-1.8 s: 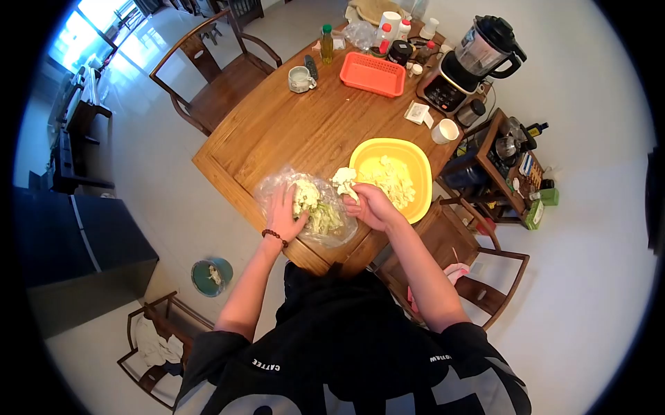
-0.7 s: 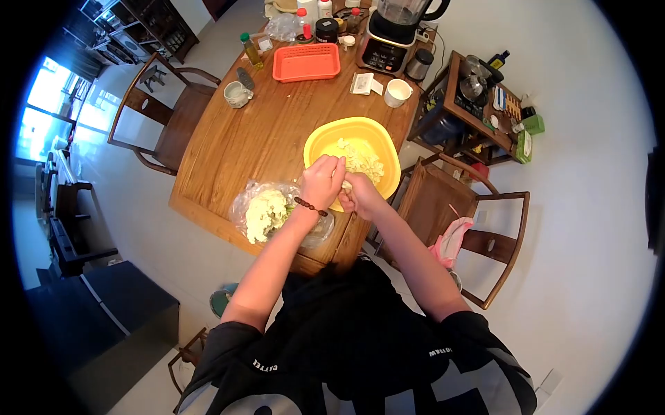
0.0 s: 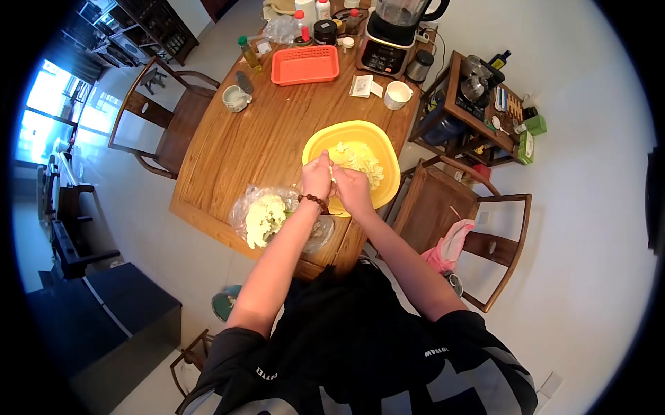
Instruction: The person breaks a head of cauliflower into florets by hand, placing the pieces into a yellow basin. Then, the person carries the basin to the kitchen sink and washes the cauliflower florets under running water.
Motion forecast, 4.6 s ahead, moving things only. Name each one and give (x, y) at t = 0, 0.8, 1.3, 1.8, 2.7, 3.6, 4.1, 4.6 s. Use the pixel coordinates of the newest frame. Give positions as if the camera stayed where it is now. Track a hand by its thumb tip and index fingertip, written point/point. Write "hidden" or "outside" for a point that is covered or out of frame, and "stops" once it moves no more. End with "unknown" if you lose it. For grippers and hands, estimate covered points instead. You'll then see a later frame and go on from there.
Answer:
cauliflower floret: (332, 174) (343, 170) (342, 176) (348, 170) (352, 175) hidden hidden hidden
left hand: (325, 151)/(331, 167) (349, 166)/(348, 167) (341, 169)/(346, 170) (347, 174)/(349, 166) (349, 178)/(346, 175) (285, 219)/(283, 212) (267, 232)/(252, 212) (257, 228)/(246, 211)
right hand: (336, 165)/(334, 181) (374, 171)/(369, 181) (363, 171)/(361, 177) (352, 179)/(358, 178) (355, 176)/(362, 175) (309, 226)/(312, 219) (285, 232)/(290, 215) (263, 214)/(265, 193)

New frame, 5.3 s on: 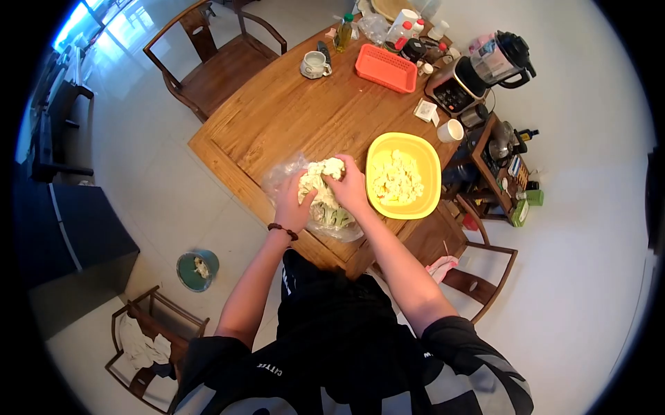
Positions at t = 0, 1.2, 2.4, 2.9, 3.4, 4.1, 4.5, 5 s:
head of cauliflower: (316, 183) (316, 183) (308, 174) (310, 183) (301, 184) stops
cauliflower floret: (334, 168) (338, 170) (343, 174) (345, 184) (340, 184) (328, 190) (322, 198) (324, 195)
left hand: (314, 192)/(305, 171) (318, 195)/(307, 180) (313, 195)/(308, 178) (318, 199)/(309, 175) (336, 174)/(336, 174) (322, 164)/(329, 177) (320, 175)/(328, 186) (321, 178)/(325, 192)
right hand: (325, 176)/(336, 158) (329, 174)/(336, 157) (335, 181)/(341, 160) (339, 195)/(338, 173) (342, 192)/(329, 183) (340, 194)/(340, 187) (328, 204)/(337, 194) (330, 203)/(336, 200)

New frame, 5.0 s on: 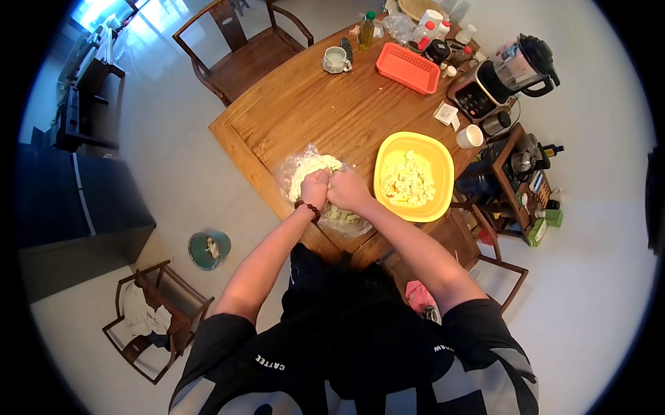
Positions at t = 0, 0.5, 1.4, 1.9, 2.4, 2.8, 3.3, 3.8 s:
cauliflower floret: (326, 186) (328, 182) (351, 188) (423, 177) (420, 174) (425, 173) (417, 172) hidden
left hand: (327, 170)/(330, 184) (320, 166)/(328, 178) (342, 161)/(354, 175) (423, 177)/(427, 169) (419, 177)/(421, 168) (426, 174)/(425, 167) (417, 171)/(418, 164) (410, 177)/(405, 171)
right hand: (331, 195)/(338, 192) (331, 189)/(333, 191) (365, 189)/(366, 169) (431, 175)/(429, 172) (429, 174)/(429, 169) (429, 170)/(423, 166) (434, 167)/(428, 166) (422, 177)/(419, 170)

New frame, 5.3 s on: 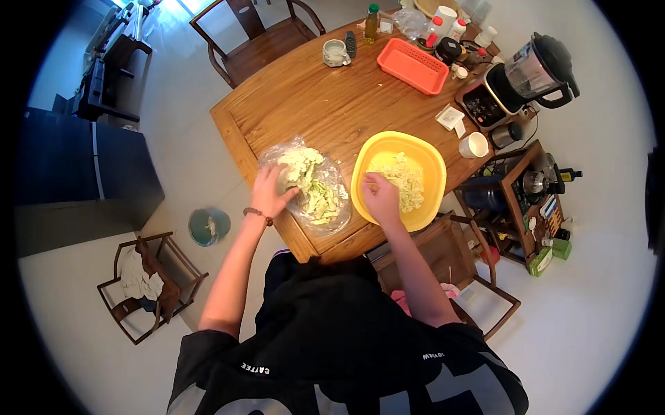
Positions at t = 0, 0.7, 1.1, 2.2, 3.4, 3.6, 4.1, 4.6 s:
head of cauliflower: (298, 168) (290, 162) (289, 163) (308, 182) (310, 171) (308, 172) (306, 179) (303, 178)
left hand: (295, 189)/(286, 166) (258, 158)/(258, 153) (248, 152)/(253, 152) (272, 182)/(272, 177) (283, 189)/(282, 172) (281, 188)/(280, 176) (283, 192)/(279, 185) (279, 181)/(274, 183)
right hand: (364, 184)/(367, 176) (286, 160)/(294, 156) (273, 163)/(287, 150) (294, 197)/(304, 186) (304, 189)/(317, 180) (303, 191)/(316, 180) (295, 200)/(307, 182) (295, 196)/(303, 181)

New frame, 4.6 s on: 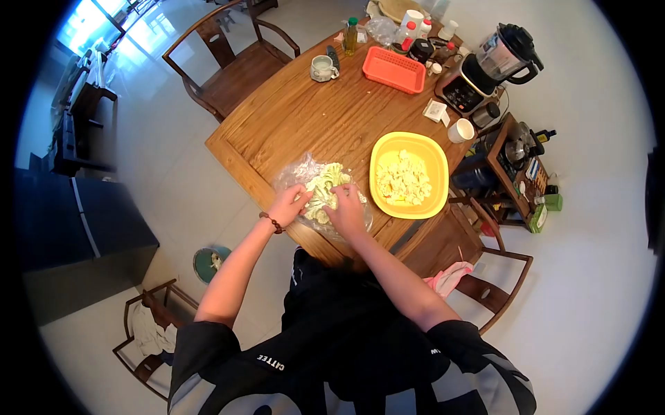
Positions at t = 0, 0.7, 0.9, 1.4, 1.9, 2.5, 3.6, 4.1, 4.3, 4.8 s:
head of cauliflower: (324, 191) (320, 191) (320, 191) (320, 191) (320, 191) (320, 191) (313, 182) (330, 178) (329, 176) (319, 186)
cauliflower floret: hidden (327, 191) (357, 189) (413, 186) (417, 172) hidden hidden hidden hidden hidden
left hand: (311, 196)/(306, 199) (326, 189)/(330, 193) (361, 175)/(367, 185) (415, 174)/(416, 186) (418, 173)/(417, 174) (319, 186)/(321, 185) (323, 198)/(307, 181) (326, 200)/(328, 173) (327, 198)/(330, 172) (311, 188)/(315, 172)
right hand: (327, 208)/(333, 191) (337, 188)/(339, 180) (368, 176)/(369, 186) (422, 170)/(419, 185) (445, 174)/(440, 184) (356, 208)/(361, 208) (329, 191)/(326, 183) (335, 195)/(337, 192) (333, 199)/(340, 196) (330, 192)/(339, 187)

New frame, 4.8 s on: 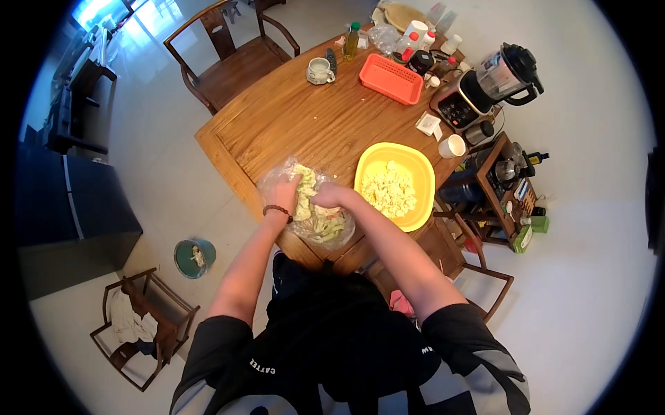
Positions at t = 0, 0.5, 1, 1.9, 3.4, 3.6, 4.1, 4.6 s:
cauliflower floret: (326, 210) (337, 197) (341, 189) (333, 202) (311, 193) (316, 192) (331, 189) (389, 186)
left hand: (295, 192)/(300, 176) (300, 193)/(283, 177) (328, 172)/(332, 173) (334, 167)/(340, 189) (309, 173)/(304, 188) (293, 165)/(293, 181) (325, 162)/(335, 183) (390, 195)/(394, 177)
right hand: (313, 198)/(322, 193) (333, 193)/(340, 201) (370, 194)/(386, 170) (339, 204)/(346, 196) (310, 207)/(310, 199) (320, 212)/(318, 200) (325, 219)/(330, 209) (418, 213)/(418, 207)

